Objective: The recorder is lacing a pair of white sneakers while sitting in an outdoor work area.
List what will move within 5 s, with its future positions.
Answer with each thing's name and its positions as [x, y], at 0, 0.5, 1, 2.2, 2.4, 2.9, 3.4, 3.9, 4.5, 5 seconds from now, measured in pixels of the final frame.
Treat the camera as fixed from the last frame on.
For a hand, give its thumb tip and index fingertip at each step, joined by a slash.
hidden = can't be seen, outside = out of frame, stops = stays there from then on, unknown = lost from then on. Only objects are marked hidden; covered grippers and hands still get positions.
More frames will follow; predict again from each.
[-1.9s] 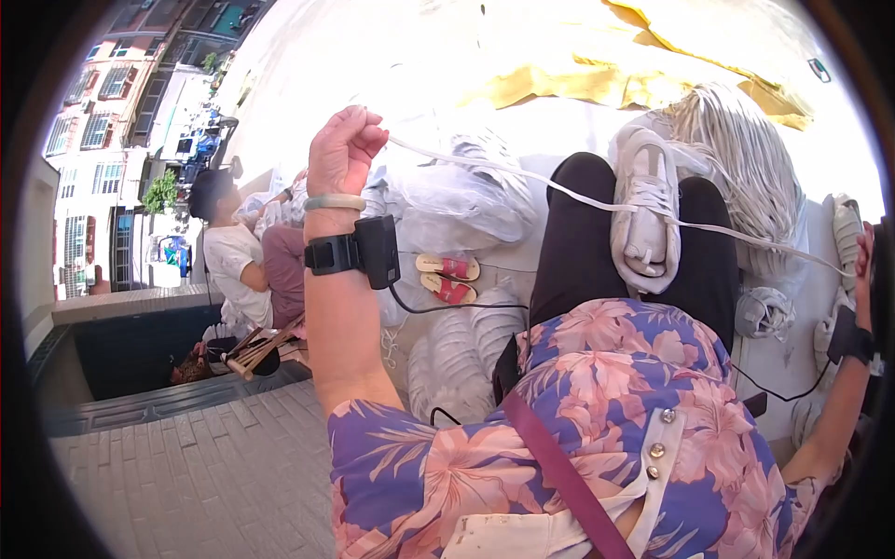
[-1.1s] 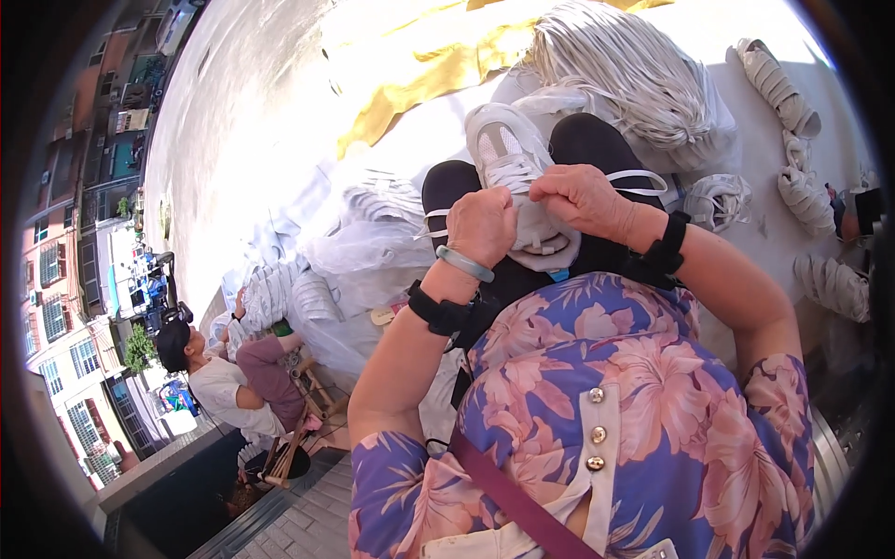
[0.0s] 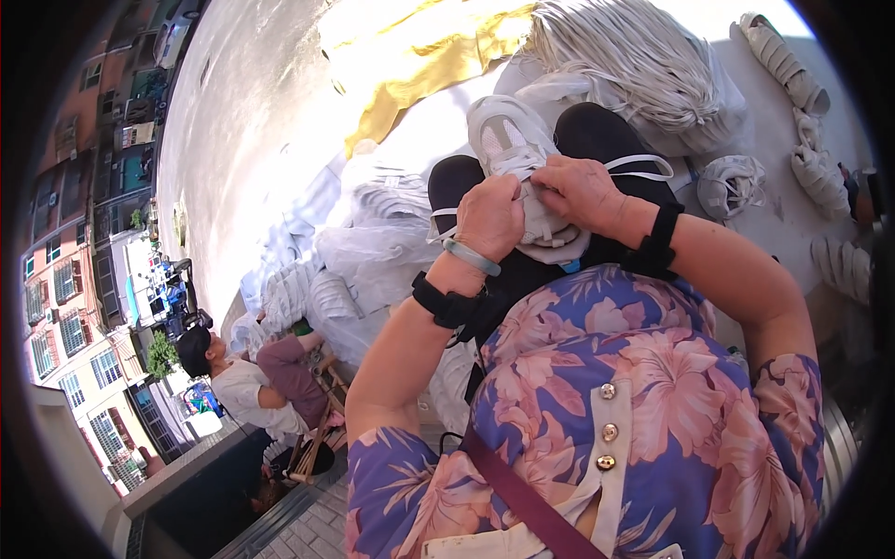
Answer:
white flat shoelace: [520, 165] [523, 165] [520, 164] [530, 176] [542, 179] [540, 177] [522, 169] [522, 166] stops
left hand: [521, 197]/[514, 196] [532, 189]/[532, 189] [530, 191]/[534, 184] [500, 197]/[501, 173] [504, 189]/[510, 168] [496, 197]/[497, 189] [525, 206]/[518, 195] [529, 203]/[530, 191] [515, 199]/[525, 190] [523, 197]/[531, 188]
right hand: [546, 194]/[542, 186] [548, 192]/[544, 187] [548, 187]/[542, 183] [571, 175]/[577, 169] [652, 194]/[662, 187] [647, 158]/[648, 156] [555, 202]/[552, 197] [562, 198]/[553, 186] [549, 188]/[545, 183] [553, 186]/[547, 181]

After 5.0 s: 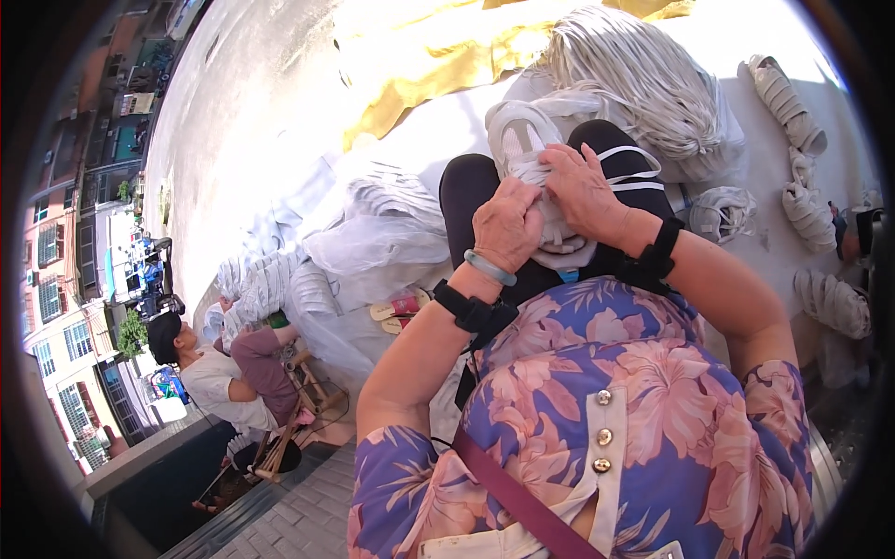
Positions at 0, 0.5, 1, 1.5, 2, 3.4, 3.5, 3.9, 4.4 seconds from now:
left hand: [530, 204]/[539, 196] [535, 202]/[533, 200] [484, 205]/[476, 205] [477, 219]/[470, 215] [489, 223]/[491, 198] [492, 221]/[492, 190] [504, 217]/[506, 192] [495, 198]/[495, 199] [487, 205]/[484, 211]
right hand: [558, 197]/[553, 192] [556, 205]/[546, 197] [582, 175]/[575, 168] [607, 126]/[599, 123] [589, 130]/[579, 135] [610, 198]/[606, 192] [614, 197]/[611, 193] [589, 209]/[596, 198] [581, 209]/[588, 199]

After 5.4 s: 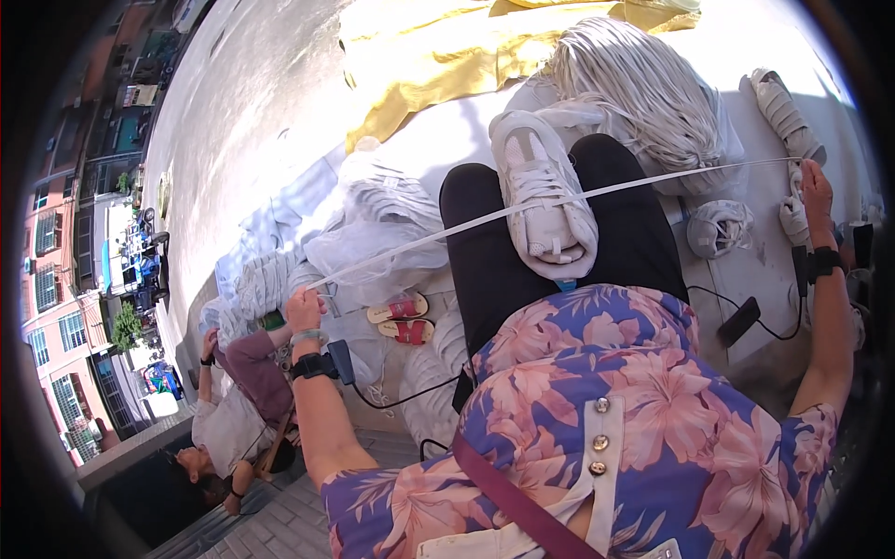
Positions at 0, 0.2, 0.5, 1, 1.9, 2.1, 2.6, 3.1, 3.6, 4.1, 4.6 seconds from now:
white flat shoelace: [543, 197] [544, 197] [544, 196] [547, 186] [538, 191] [532, 192] [534, 183] [535, 182] [536, 179] [544, 187] [542, 179]
left hand: [317, 288]/[321, 294] [409, 271]/[410, 293] [542, 237]/[538, 254] [550, 229]/[555, 203] [403, 203]/[411, 216] [451, 208]/[453, 222] [507, 196]/[504, 199] [511, 198]/[503, 189] [521, 198]/[510, 186] [549, 231]/[528, 207] [530, 219]/[527, 216]
right hand: [795, 163]/[792, 166] [700, 192]/[700, 208] [592, 219]/[592, 228] [574, 189]/[579, 196] [574, 208]/[579, 209] [561, 226]/[548, 220] [560, 219]/[545, 207] [560, 215]/[543, 203] [560, 210]/[542, 196] [557, 216]/[560, 216] [538, 212]/[544, 208]

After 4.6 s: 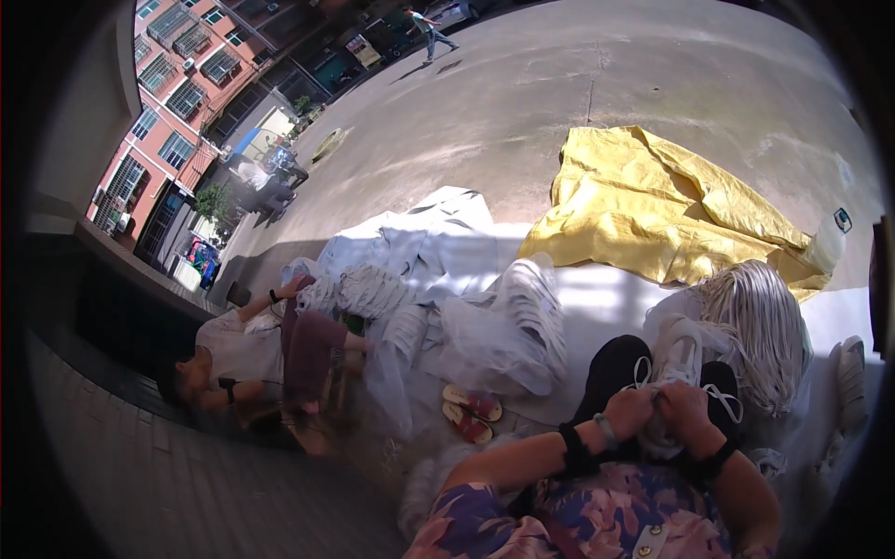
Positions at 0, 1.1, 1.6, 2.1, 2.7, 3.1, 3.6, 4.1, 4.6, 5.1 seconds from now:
white sneaker: [673, 387] [677, 379] [677, 388] [672, 392] [670, 391] [671, 388] [690, 370] [670, 390] stops
white flat shoelace: [677, 377] [687, 377] [686, 389] [681, 389] [685, 393] [695, 390] [687, 391] [678, 392] [664, 389] [673, 389]
left hand: [652, 401]/[650, 398] [665, 396]/[662, 391] [663, 374]/[667, 363] [659, 378]/[658, 383] [665, 375]/[659, 378] [687, 393]/[685, 389] [706, 392]/[706, 381] [637, 402]/[635, 400] [538, 399]/[534, 392] [646, 409]/[634, 401]
right hand: [660, 400]/[665, 399] [772, 456]/[780, 449] [711, 432]/[713, 411] [696, 423]/[698, 416] [698, 447]/[708, 436] [681, 414]/[695, 389] [711, 404]/[711, 391] [690, 419]/[693, 399] [688, 414]/[697, 398] [696, 401]/[698, 399]

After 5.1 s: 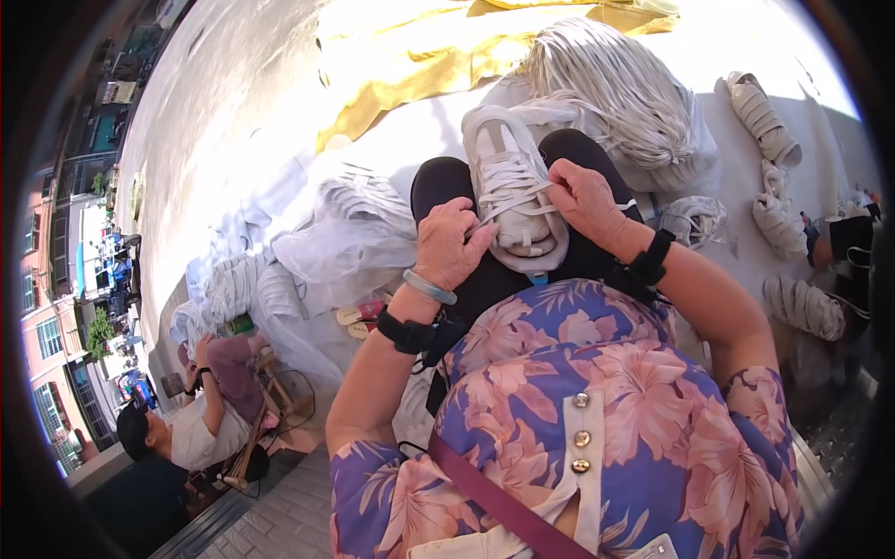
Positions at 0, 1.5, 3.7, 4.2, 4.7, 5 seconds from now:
left hand: [491, 229]/[474, 227] [433, 268]/[430, 273] [457, 260]/[457, 278] [481, 189]/[485, 198] [470, 200]/[474, 207] [472, 207]/[470, 211]
right hand: [552, 187]/[554, 184] [580, 203]/[585, 202] [618, 201]/[618, 213] [561, 182]/[558, 186] [545, 185]/[551, 189] [554, 191]/[560, 195]

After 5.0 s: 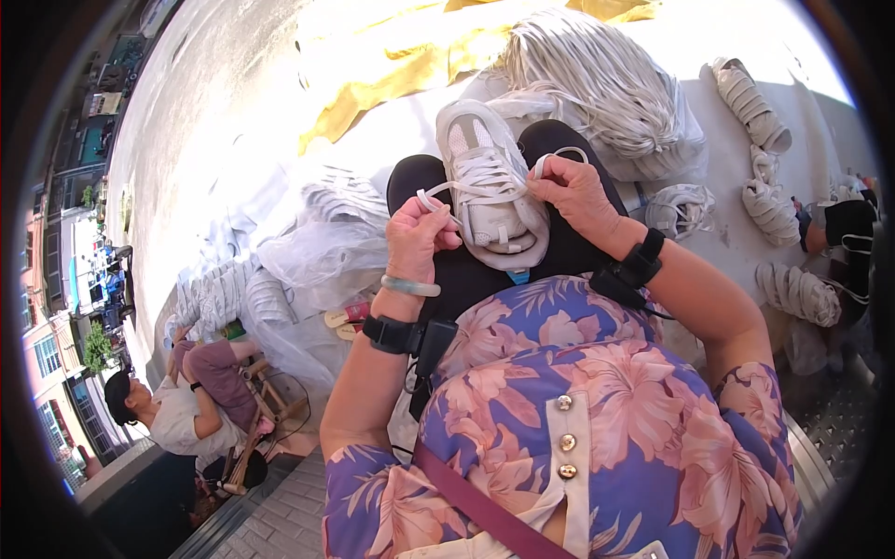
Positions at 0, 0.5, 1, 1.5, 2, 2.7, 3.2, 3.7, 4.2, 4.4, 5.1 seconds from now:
white flat shoelace: [488, 177] [487, 178] [492, 177] [493, 174] [485, 165] [487, 168] [475, 169] [482, 164] [515, 172] [500, 177] [490, 181]
left hand: [445, 205]/[443, 210] [443, 212]/[445, 211] [458, 210]/[458, 212] [466, 198]/[466, 202] [462, 192]/[464, 198] [476, 192]/[471, 199] [482, 220]/[458, 199] [464, 208]/[467, 194] [478, 217]/[471, 202] [462, 200]/[443, 186] [452, 187]/[463, 177]
right hand: [530, 185]/[536, 188] [524, 187]/[530, 190] [527, 193]/[543, 193] [529, 209]/[544, 191] [529, 196]/[542, 187] [529, 198]/[541, 199] [483, 208]/[491, 205] [482, 213]/[482, 206] [664, 246]/[669, 246] [654, 247]/[658, 247] [552, 232]/[544, 216]

